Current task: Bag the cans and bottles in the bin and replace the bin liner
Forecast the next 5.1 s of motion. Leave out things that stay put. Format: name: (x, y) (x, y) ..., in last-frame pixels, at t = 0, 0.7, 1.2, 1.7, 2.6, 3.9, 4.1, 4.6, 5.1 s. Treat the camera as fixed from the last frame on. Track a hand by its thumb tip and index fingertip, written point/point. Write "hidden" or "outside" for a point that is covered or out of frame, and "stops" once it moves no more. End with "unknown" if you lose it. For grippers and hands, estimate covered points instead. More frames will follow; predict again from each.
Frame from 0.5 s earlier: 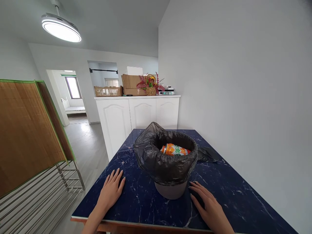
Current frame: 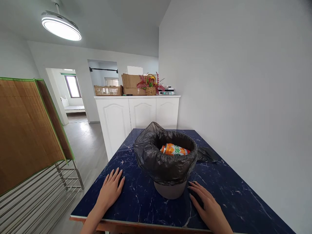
pink plastic waste bin: (171, 177) (171, 177) (171, 177) (168, 162) (155, 160) stops
black bag of cans and bottles: (167, 153) (171, 153) (172, 140) (170, 124) (116, 108) (130, 200) (119, 203) (125, 208) (126, 210)
left hand: (123, 180)/(123, 172) (148, 131)/(146, 125) (150, 107)/(146, 102) (139, 87)/(134, 85) (29, 61)/(12, 64) (66, 153)/(61, 148) (71, 154)/(74, 154) (112, 186)/(111, 165) (111, 180)/(113, 166)
right hand: (191, 197)/(187, 188) (195, 144)/(195, 145) (193, 119)/(194, 120) (198, 99)/(199, 98) (173, 66)/(178, 65) (180, 141)/(178, 163) (141, 165)/(151, 176) (132, 179)/(132, 181) (134, 169)/(131, 176)

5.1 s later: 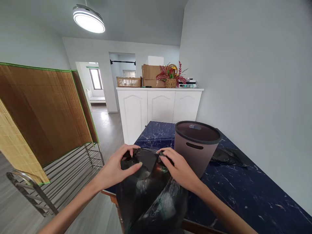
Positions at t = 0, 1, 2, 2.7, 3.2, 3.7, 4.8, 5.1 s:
black bag of cans and bottles: (151, 192) (157, 198) (150, 199) (146, 189) (150, 200) (147, 203) (150, 188) (150, 186)
left hand: (140, 162)/(140, 150) (150, 157)/(151, 158) (143, 168)/(145, 156) (114, 141)/(113, 149) (138, 161)/(141, 162) (141, 167)/(147, 158) (140, 143)/(142, 149) (147, 147)/(148, 145)
right hand: (161, 156)/(158, 162) (142, 176)/(146, 138) (142, 156)/(133, 160) (163, 142)/(157, 144) (136, 163)/(135, 152) (148, 145)/(140, 148) (150, 151)/(146, 158) (151, 151)/(145, 154)

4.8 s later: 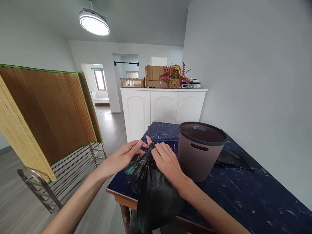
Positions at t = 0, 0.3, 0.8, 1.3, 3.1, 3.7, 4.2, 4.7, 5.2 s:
black bag of cans and bottles: (155, 187) (155, 185) (153, 188) (156, 188) hidden (291, 186) (275, 183) (272, 187) (280, 183)
left hand: (145, 143)/(146, 148) (152, 147)/(153, 145) (138, 148)/(136, 140) (129, 154)/(127, 147) (139, 155)/(138, 156) (143, 165)/(140, 165) stops
right hand: (154, 151)/(151, 158) (155, 150)/(150, 153) (162, 167)/(148, 159) (174, 171)/(164, 164) unknown

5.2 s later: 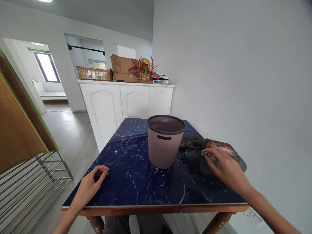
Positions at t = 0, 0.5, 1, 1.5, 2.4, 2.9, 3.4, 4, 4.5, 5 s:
empty black bin liner: (189, 143) (189, 143) (189, 143) (189, 143) (189, 143) (189, 143) (189, 143) (189, 143) (183, 146) (178, 149)
left hand: (108, 171)/(107, 170) (108, 169)/(106, 168) (106, 167)/(104, 167) (105, 168)/(103, 167) (105, 169)/(103, 168) (104, 170)/(103, 169) (104, 170)/(102, 169) (102, 170)/(102, 169) stops
right hand: (207, 157)/(203, 152) (178, 175)/(176, 175) (180, 174)/(177, 175) (180, 175)/(177, 175) (180, 176)/(177, 176) (179, 176)/(175, 177) (172, 171)/(170, 173) (171, 155)/(174, 151) (170, 158)/(172, 153) (170, 175)/(166, 165)

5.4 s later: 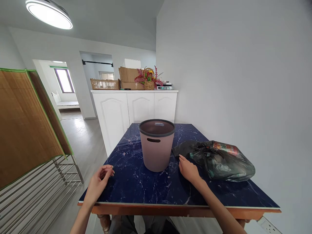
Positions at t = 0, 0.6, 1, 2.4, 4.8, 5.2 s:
empty black bin liner: (183, 150) (181, 182) (172, 188) (162, 170) hidden (132, 137)
left hand: (113, 168)/(113, 168) (137, 172)/(137, 166) (165, 180)/(164, 168) (118, 165)/(130, 167) unknown
right hand: (180, 163)/(176, 160) (201, 172)/(194, 171) (222, 175)/(212, 174) (173, 175)/(177, 194) unknown

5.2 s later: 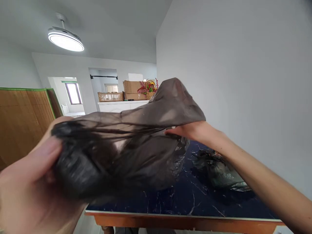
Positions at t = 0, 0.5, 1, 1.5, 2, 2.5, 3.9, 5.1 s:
pink plastic waste bin: (158, 164) (158, 164) (158, 164) (158, 164) (158, 164) (158, 164) (168, 149) (189, 141)
empty black bin liner: (136, 146) (166, 147) (161, 149) (157, 149) (157, 148) (158, 148) (169, 141) (190, 136)
right hand: (166, 129)/(168, 120) (167, 135)/(162, 135) (153, 146)/(152, 144) (148, 145)/(153, 147) (158, 124)/(158, 124) (172, 126)/(162, 133) (171, 143)/(173, 137) (178, 173)/(179, 158)

